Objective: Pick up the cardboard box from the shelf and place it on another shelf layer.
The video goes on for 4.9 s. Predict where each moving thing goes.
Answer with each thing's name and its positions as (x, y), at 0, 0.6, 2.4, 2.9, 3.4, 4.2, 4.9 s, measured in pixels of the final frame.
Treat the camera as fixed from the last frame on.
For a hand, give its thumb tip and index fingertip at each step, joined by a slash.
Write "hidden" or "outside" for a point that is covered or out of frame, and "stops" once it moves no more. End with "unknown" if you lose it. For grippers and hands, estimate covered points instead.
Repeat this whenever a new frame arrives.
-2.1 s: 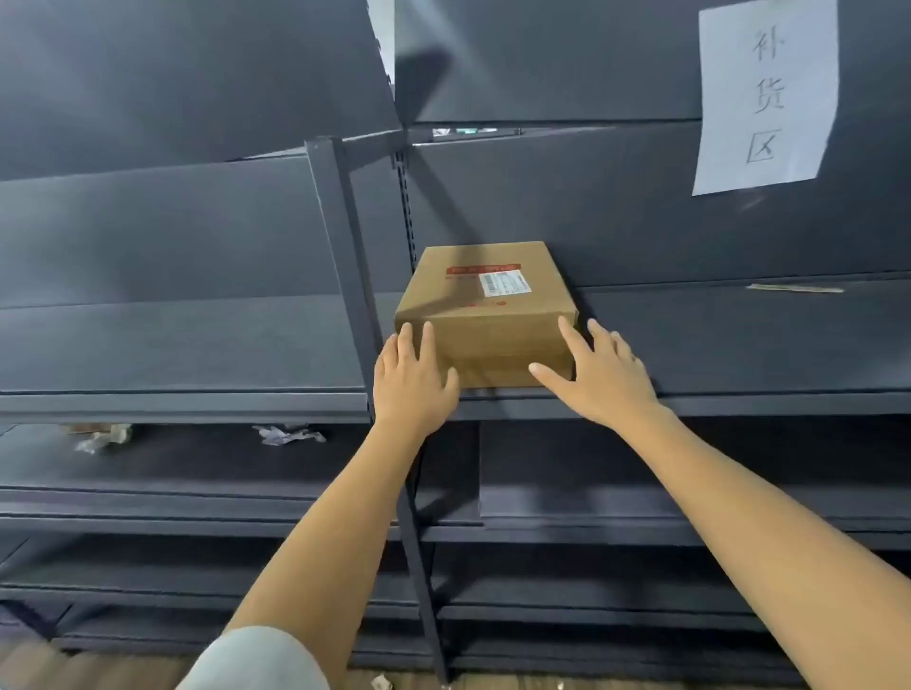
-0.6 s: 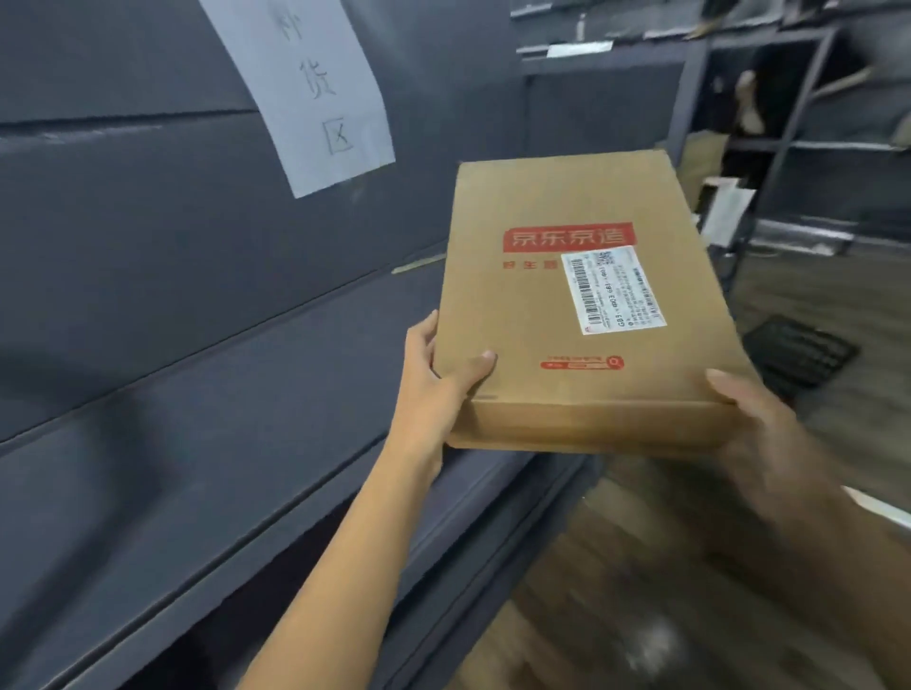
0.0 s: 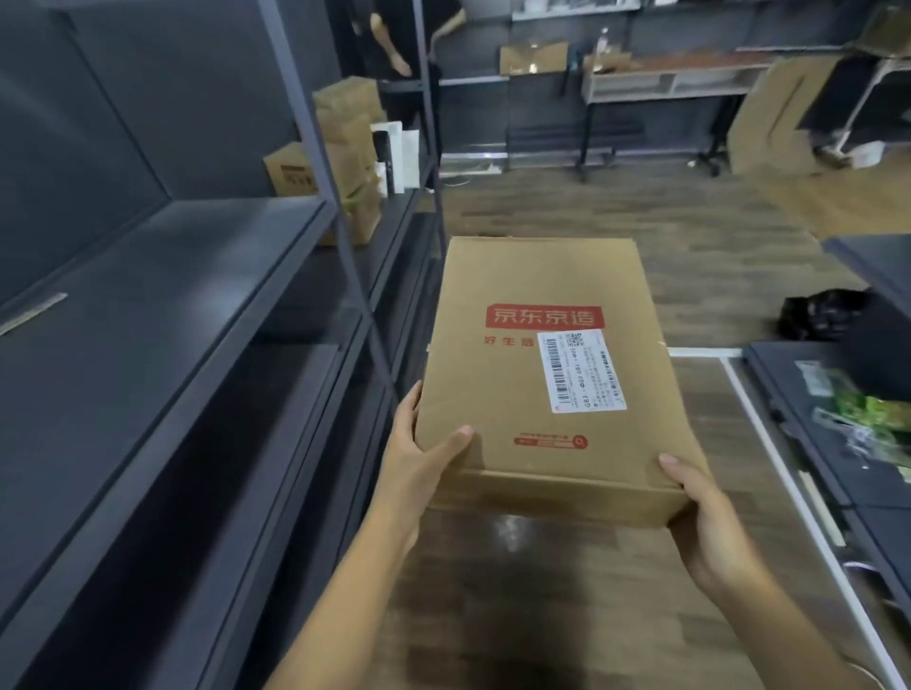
flat cardboard box with red logo: (548, 370) (504, 284) hidden hidden hidden (330, 195) (323, 193)
left hand: (485, 426)/(426, 378) (452, 326)/(425, 304) unknown
right hand: (653, 462)/(638, 429) (568, 357)/(569, 339) unknown

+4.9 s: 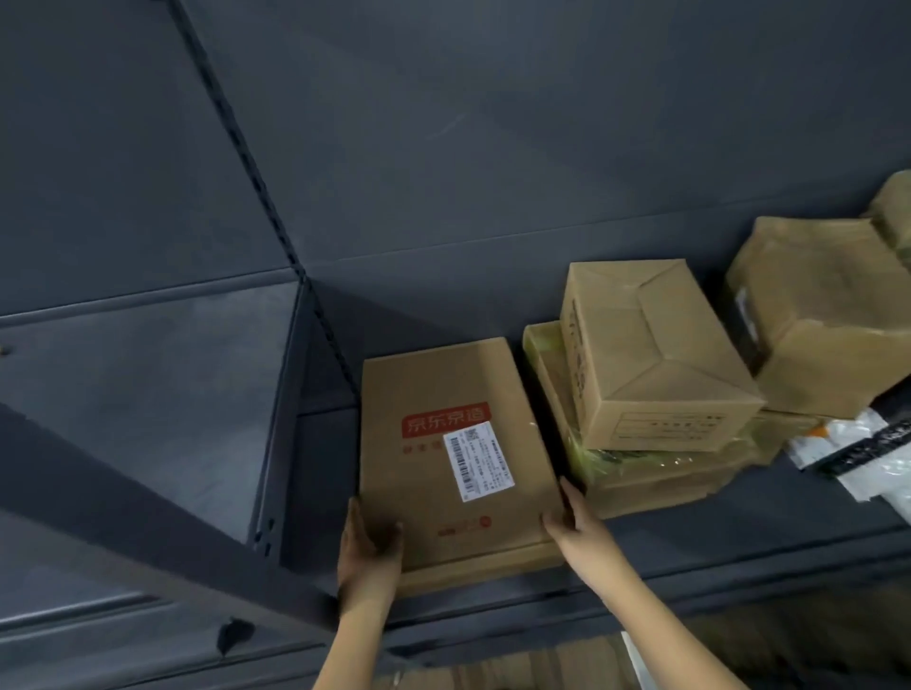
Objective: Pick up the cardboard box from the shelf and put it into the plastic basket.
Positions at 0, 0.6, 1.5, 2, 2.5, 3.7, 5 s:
flat cardboard box with red logo: (453, 458) (505, 451) stops
BoBo cardboard box with handwriting: (655, 356) (652, 349) (640, 357) (639, 361) (609, 349) (591, 343) (555, 314)
left hand: (396, 520)/(347, 495) (601, 364)/(598, 373) (672, 417)/(655, 390) (701, 443)/(569, 385) (660, 487)/(628, 413) (521, 372)/(481, 350) (621, 438)/(534, 388)
right hand: (539, 511)/(557, 472) (650, 381)/(712, 344) (677, 406)/(619, 400) (675, 429)/(654, 387) (673, 403)/(655, 380) (727, 325)/(719, 288) (664, 364)/(653, 320)

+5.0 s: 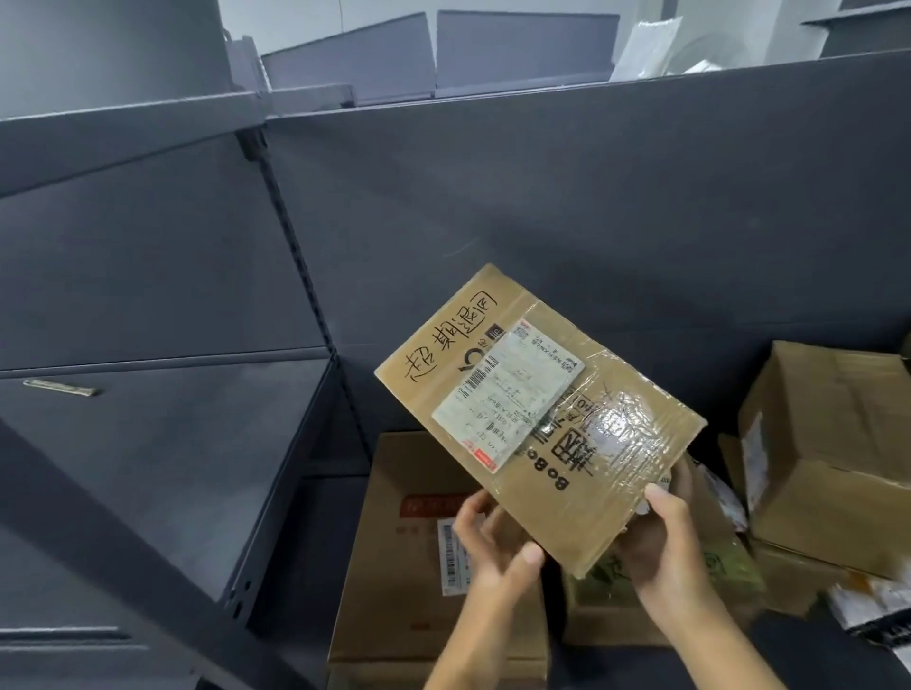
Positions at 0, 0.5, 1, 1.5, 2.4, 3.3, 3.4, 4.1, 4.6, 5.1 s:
BoBo cardboard box with handwriting: (541, 420) (630, 484) outside hidden outside outside outside outside outside outside
left hand: (562, 560)/(502, 493) (488, 435)/(503, 416) outside outside outside outside outside outside outside outside
right hand: (632, 487)/(631, 440) (776, 599)/(719, 541) outside unknown

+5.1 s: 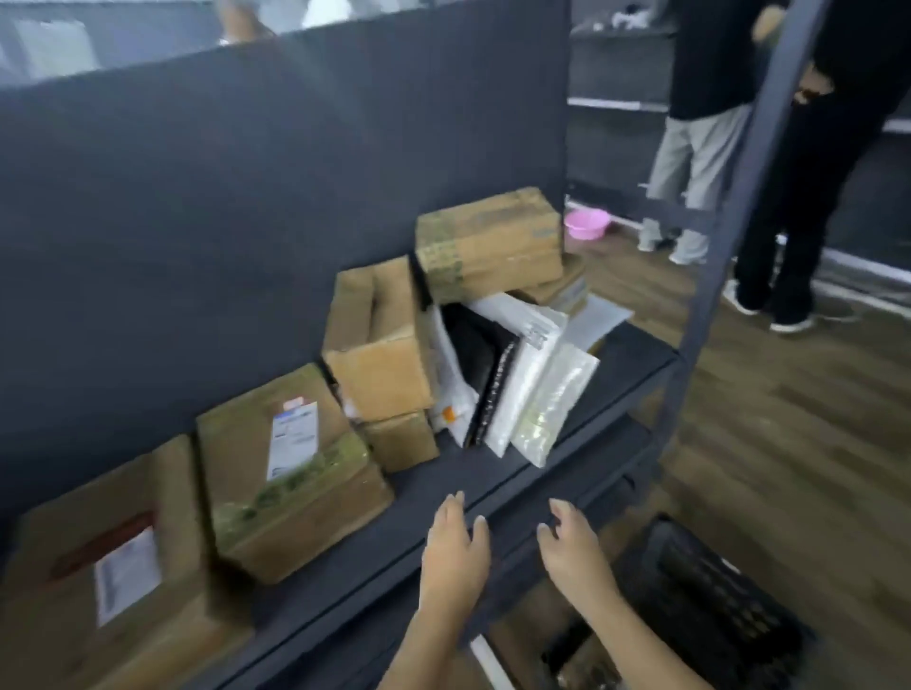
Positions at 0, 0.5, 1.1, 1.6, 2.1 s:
left hand: (480, 505)/(458, 480) (177, 584)/(167, 567) (216, 547)/(194, 511) (231, 523)/(225, 504) (220, 521)/(200, 503)
right hand: (539, 517)/(549, 493) (286, 533)/(302, 498) (327, 472)/(344, 451) (332, 475)/(334, 453) (320, 476)/(340, 443)

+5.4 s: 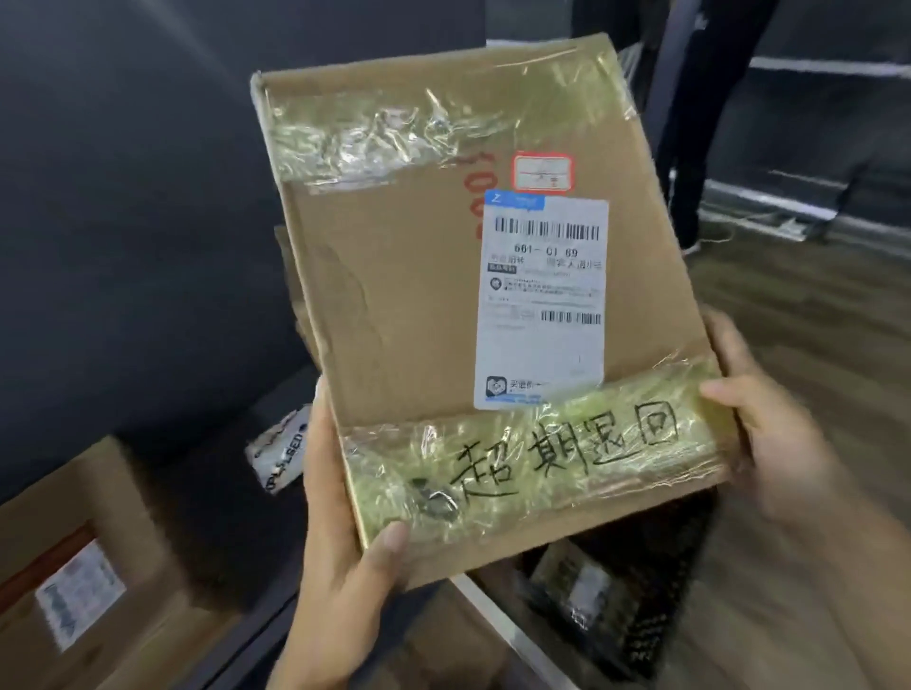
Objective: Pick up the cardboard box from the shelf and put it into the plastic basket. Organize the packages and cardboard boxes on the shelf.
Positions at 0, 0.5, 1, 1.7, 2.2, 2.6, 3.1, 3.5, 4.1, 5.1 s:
cardboard box with yellow-green tape: hidden (749, 397) (655, 434) (637, 493) (643, 502) (627, 508) (623, 511) (612, 487) stops
small white mailer with black lettering: (282, 448) (282, 448) (282, 448) (282, 448) (282, 448) (282, 448) (282, 448) (282, 448) (282, 448) (305, 439)

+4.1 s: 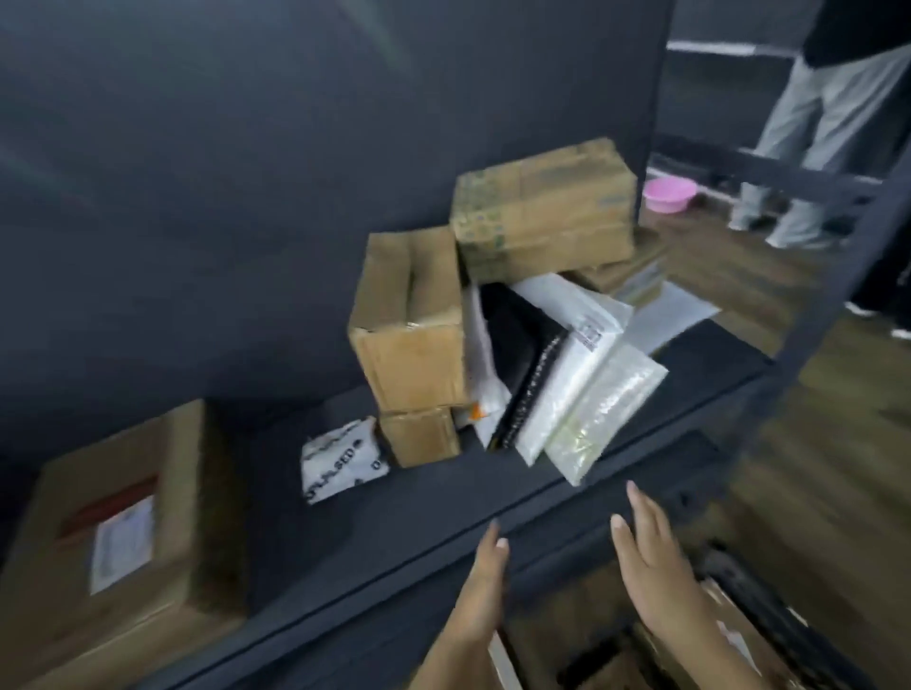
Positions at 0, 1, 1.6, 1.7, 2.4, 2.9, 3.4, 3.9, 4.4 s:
small white mailer with black lettering: (343, 458) (321, 445) (298, 442) (288, 445) (83, 341) (45, 367) (88, 512) (6, 491) (19, 469)
left hand: (502, 521)/(487, 514) (330, 474)/(321, 434) (290, 474)/(297, 455) (260, 463)/(290, 457) (125, 378)/(143, 363) (62, 360)/(79, 345) (78, 536)/(72, 521) (25, 524)/(20, 500) (48, 496)/(29, 480)
right hand: (611, 508)/(619, 475) (399, 453)/(433, 422) (342, 520)/(361, 501) (307, 490)/(325, 478) (162, 374)/(176, 345) (100, 302)/(126, 283) (158, 505)/(157, 494) (34, 529)/(65, 464) (52, 499)/(80, 436)

